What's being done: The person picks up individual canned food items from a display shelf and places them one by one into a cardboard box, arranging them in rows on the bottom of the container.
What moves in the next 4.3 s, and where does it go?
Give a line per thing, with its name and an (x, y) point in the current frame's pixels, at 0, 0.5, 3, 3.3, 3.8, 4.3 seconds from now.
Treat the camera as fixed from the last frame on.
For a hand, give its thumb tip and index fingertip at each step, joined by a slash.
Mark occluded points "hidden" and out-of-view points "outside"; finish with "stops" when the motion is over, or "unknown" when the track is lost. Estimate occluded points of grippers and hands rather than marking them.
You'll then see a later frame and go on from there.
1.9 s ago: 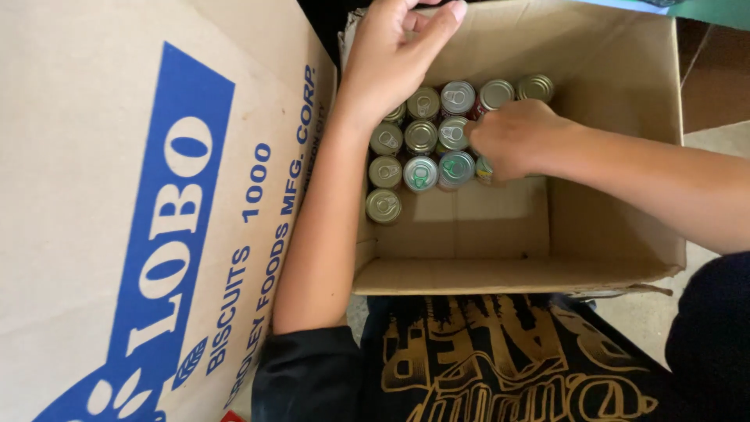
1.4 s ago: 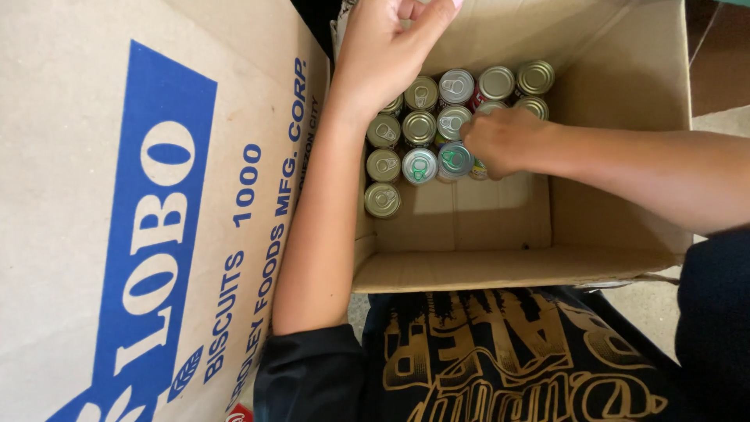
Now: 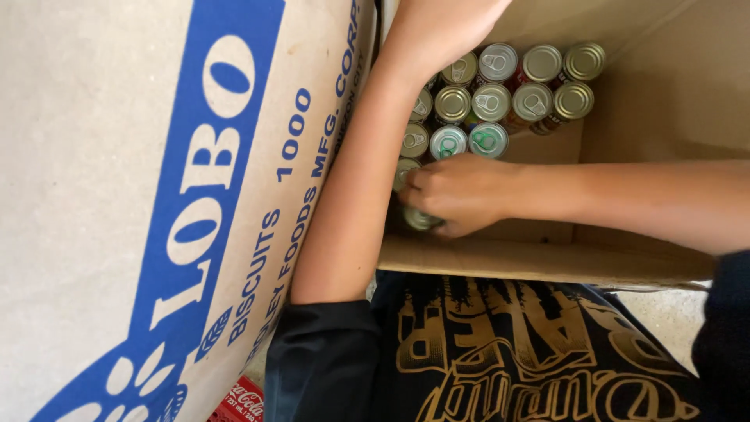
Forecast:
gold-lidded can: (420, 216) (399, 216) (393, 209) stops
yellow can with silver lid: hidden hidden hidden outside (518, 138) (507, 138)
right hand: (448, 231)/(414, 195) (418, 222)/(405, 212) outside (572, 65)/outside (539, 157)/(539, 128) (526, 150)/(516, 123)

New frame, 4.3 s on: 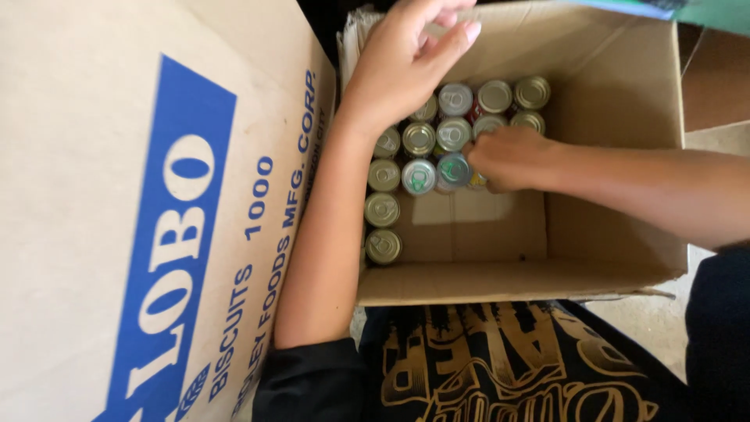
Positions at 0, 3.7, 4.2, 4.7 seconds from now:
yellow can with silver lid: (478, 176) (419, 246) stops
left hand: (475, 28)/(467, 6) (453, 45)/(454, 13) (453, 49)/(453, 21) (454, 49)/(454, 22)
right hand: (499, 182)/(487, 159) outside unknown

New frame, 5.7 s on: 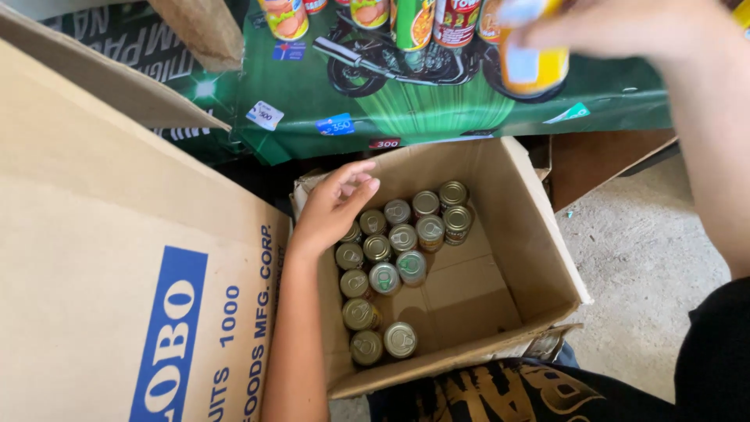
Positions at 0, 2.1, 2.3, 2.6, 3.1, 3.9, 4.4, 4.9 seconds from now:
orange-labeled can: (534, 49) (429, 331) (427, 324) (433, 322) stops
green sardine can: outside outside outside outside outside outside (536, 48) (417, 228)
right hand: (525, 71)/(528, 3) (446, 322)/(421, 320) (445, 319)/(410, 314) (391, 289)/(393, 269) outside (641, 3)/outside (526, 64)/(556, 4) (439, 246)/(408, 211)

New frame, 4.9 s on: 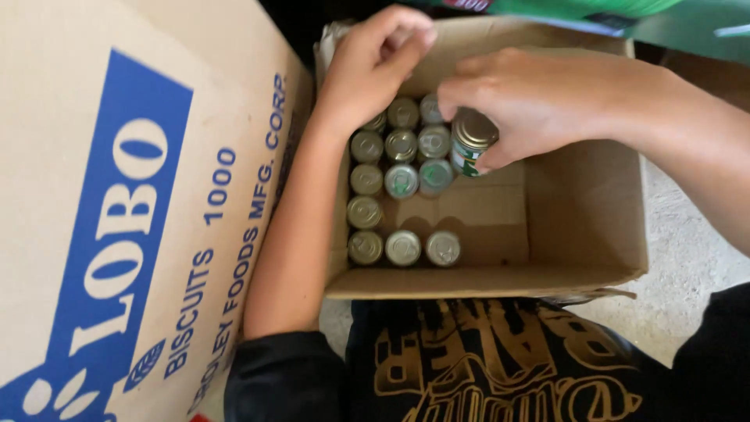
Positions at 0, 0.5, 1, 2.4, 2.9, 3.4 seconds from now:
green sardine can: (471, 142) (477, 187) (464, 176) (479, 166) stops
left hand: (427, 37)/(427, 32) (433, 38)/(401, 64) (434, 28)/(406, 56) (434, 30)/(430, 25) stops
right hand: (486, 169)/(459, 116) (488, 187)/(467, 159) (473, 181)/(454, 161) unknown

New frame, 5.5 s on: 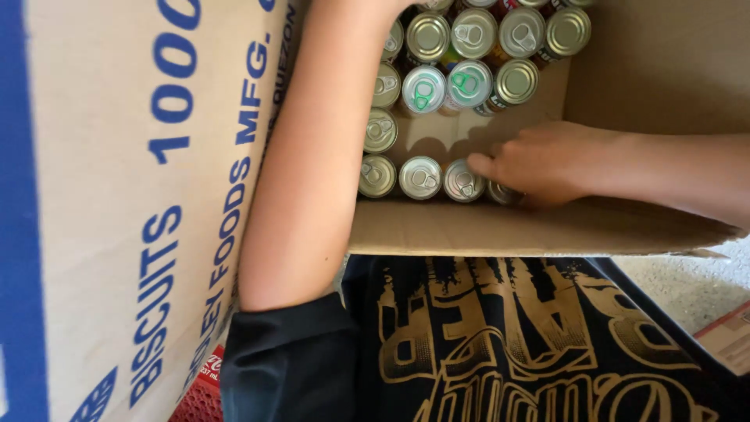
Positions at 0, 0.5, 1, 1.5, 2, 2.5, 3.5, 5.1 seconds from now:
red Young's Town can: outside outside outside hidden outside outside (549, 97) (554, 92)
right hand: (521, 192)/(488, 164) (485, 118)/(479, 82) unknown

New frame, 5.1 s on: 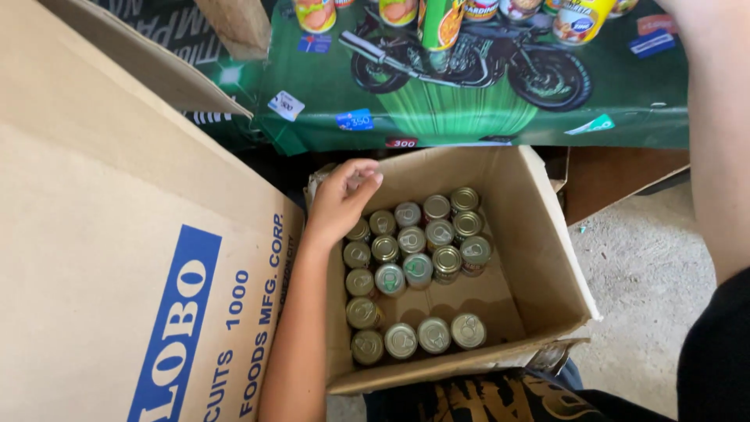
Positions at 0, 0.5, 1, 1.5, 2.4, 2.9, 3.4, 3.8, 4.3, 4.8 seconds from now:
yellow Wow Ulam can: (582, 20) (582, 20) (582, 12) (414, 161) (389, 255) (393, 304) (395, 303) (398, 311) (403, 302) (403, 302)
left hand: (379, 179)/(376, 167) (379, 180)/(376, 169) (381, 183)/(379, 171) (417, 212)/(413, 156) unknown

